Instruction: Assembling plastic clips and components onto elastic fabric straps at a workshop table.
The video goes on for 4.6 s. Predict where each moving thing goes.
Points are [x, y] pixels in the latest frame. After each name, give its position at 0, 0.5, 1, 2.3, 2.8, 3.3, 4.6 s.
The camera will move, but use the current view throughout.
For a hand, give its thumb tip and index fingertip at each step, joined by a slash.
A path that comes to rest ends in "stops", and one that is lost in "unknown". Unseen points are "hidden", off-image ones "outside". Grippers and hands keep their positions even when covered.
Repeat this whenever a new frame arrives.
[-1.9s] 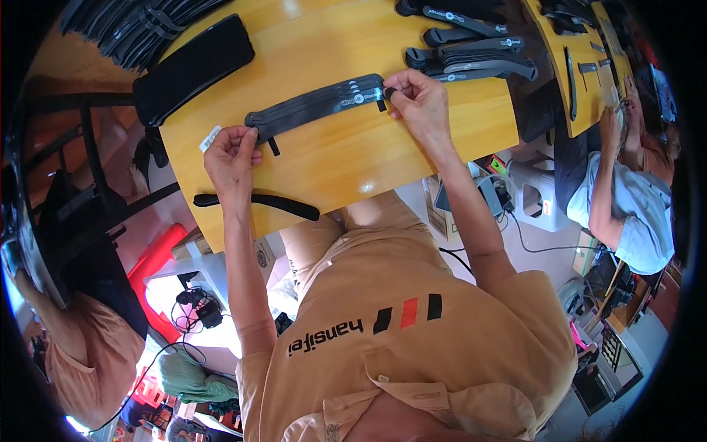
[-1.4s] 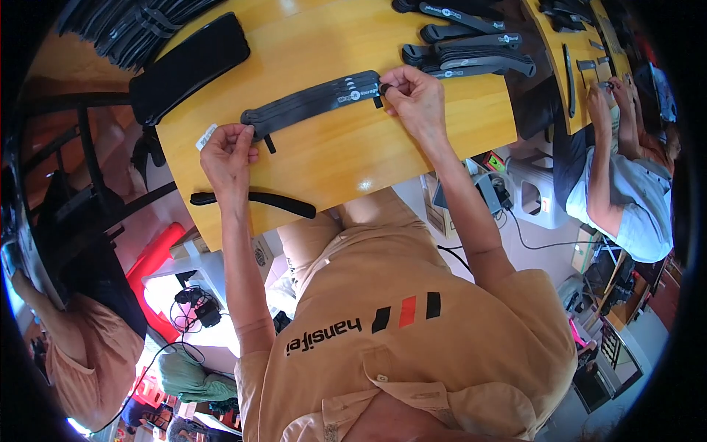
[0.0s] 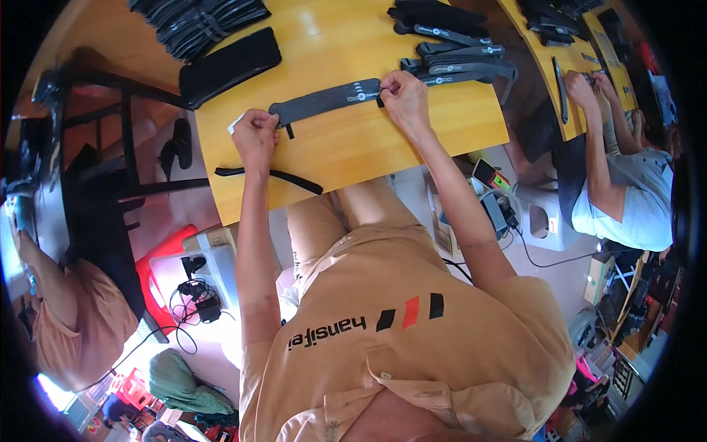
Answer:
bunch of gray straps: [273, 173] [273, 173] [273, 173] [256, 187] [259, 182] [258, 186] [263, 199]
left hand: [274, 115]/[270, 118] [281, 129]/[284, 117] [298, 134]/[301, 115] [291, 207]/[299, 192] [302, 209]/[305, 194] [304, 208]/[310, 195] [312, 214]/[323, 225]
right hand: [387, 88]/[386, 84] [394, 99]/[386, 84] [381, 112]/[371, 95] [348, 205]/[333, 203] [346, 224]/[333, 218] [343, 227]/[333, 218] [330, 213]/[321, 205]

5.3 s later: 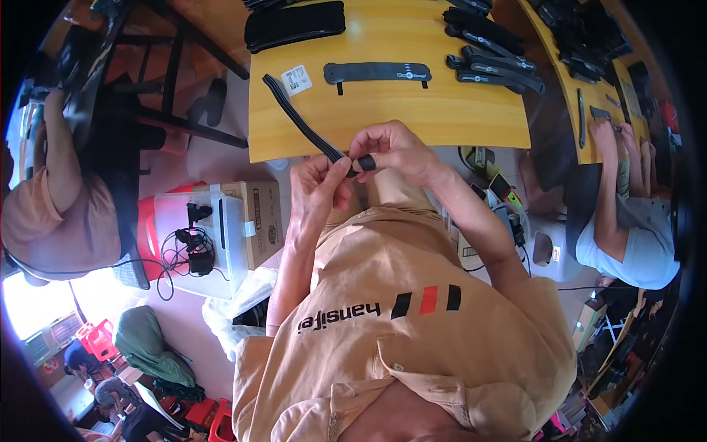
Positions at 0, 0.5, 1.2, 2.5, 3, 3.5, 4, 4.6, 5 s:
bunch of gray straps: [304, 126] [296, 126] [312, 130] [333, 137] [343, 123] [341, 131] [341, 127] [351, 152] [352, 157]
left hand: [345, 157]/[349, 176] [349, 156]/[351, 178] [348, 177]/[349, 199] [360, 179]/[359, 205] [345, 167]/[352, 189] [355, 190]/[349, 200] [350, 178]/[357, 199] [344, 192]/[356, 210] [352, 183]/[355, 215]
right hand: [358, 161]/[353, 156] [369, 165]/[362, 158] [367, 199]/[368, 185] [384, 198]/[378, 192] [376, 190]/[378, 197] [371, 190]/[369, 201] [370, 193]/[372, 192] [374, 183]/[389, 203] [372, 186]/[379, 206]

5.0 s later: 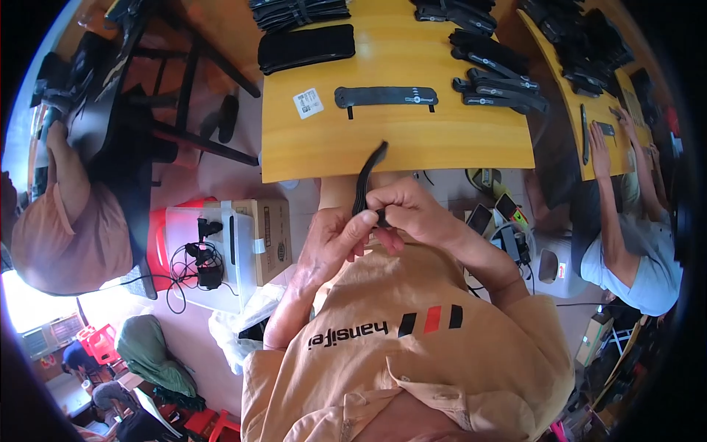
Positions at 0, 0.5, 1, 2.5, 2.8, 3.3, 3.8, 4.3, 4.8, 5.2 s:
bunch of gray straps: [362, 182] [367, 170] [380, 192] [289, 136] stops
gray strap with white logo: hidden hidden [426, 180] [461, 187] [407, 165] [389, 116] [390, 108] stops
left hand: [363, 208]/[364, 237] [352, 205]/[356, 241] [302, 228]/[297, 261] [361, 180]/[354, 169] [379, 182]/[380, 170] [345, 116]/[345, 113] [340, 106]/[341, 104] stops
right hand: [381, 211]/[387, 230] [383, 208]/[394, 221] [483, 150]/[468, 156] [486, 184]/[465, 168] [465, 153]/[453, 143] [443, 117]/[443, 116] [441, 115]/[437, 108] stops

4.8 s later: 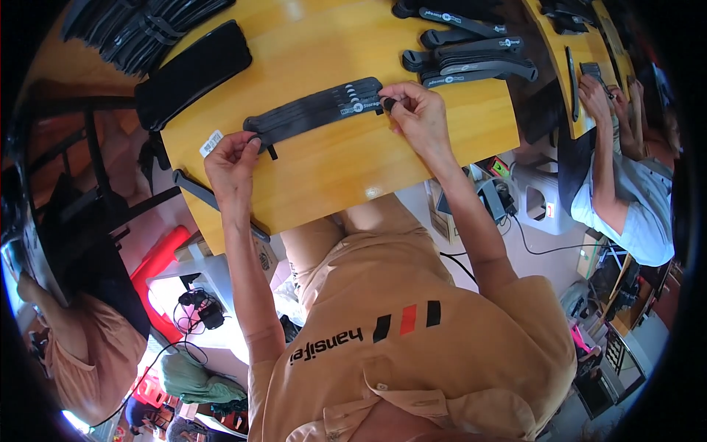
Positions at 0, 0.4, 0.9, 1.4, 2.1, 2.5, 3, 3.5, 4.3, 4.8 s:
gray strap with white logo: [318, 117] [319, 117] [318, 118] [316, 117] [315, 117] [316, 119] [313, 122] [312, 125] [295, 155] [295, 155]
left hand: [255, 141]/[253, 135] [256, 140]/[254, 135] [255, 139]/[254, 134] [256, 139]/[255, 135] [255, 136]/[253, 134] [256, 136]/[253, 133] [256, 138]/[250, 134] [246, 135]/[238, 130] [289, 137]/[236, 120] [231, 263]/[234, 251]
right hand: [392, 106]/[382, 95] [390, 104]/[384, 93] [390, 103]/[385, 95] [392, 104]/[385, 97] [388, 102]/[386, 96] [387, 102]/[385, 95] [387, 100]/[385, 94] [393, 94]/[386, 89] [354, 113]/[341, 76] [270, 231]/[250, 205]

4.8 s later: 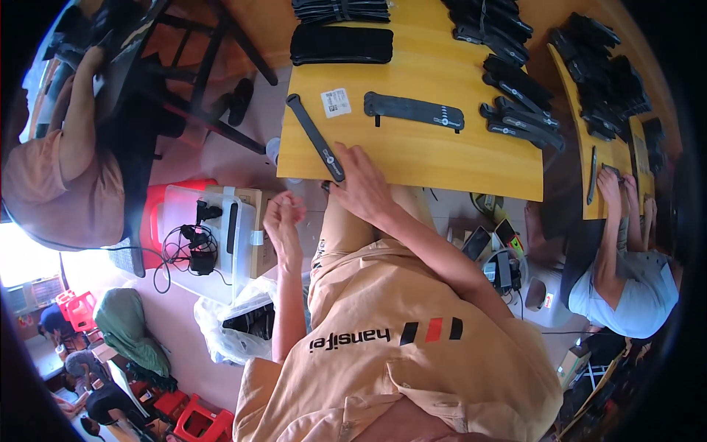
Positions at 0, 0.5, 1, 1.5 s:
bunch of gray straps: [317, 140] [316, 162] [314, 155] [321, 145]
left hand: [283, 195]/[288, 190] [337, 180]/[347, 173] [346, 180]/[353, 168] [368, 186]/[367, 183]
right hand: [340, 180]/[341, 147] [358, 196]/[348, 185] [393, 205]/[381, 195] [393, 212]/[387, 196]

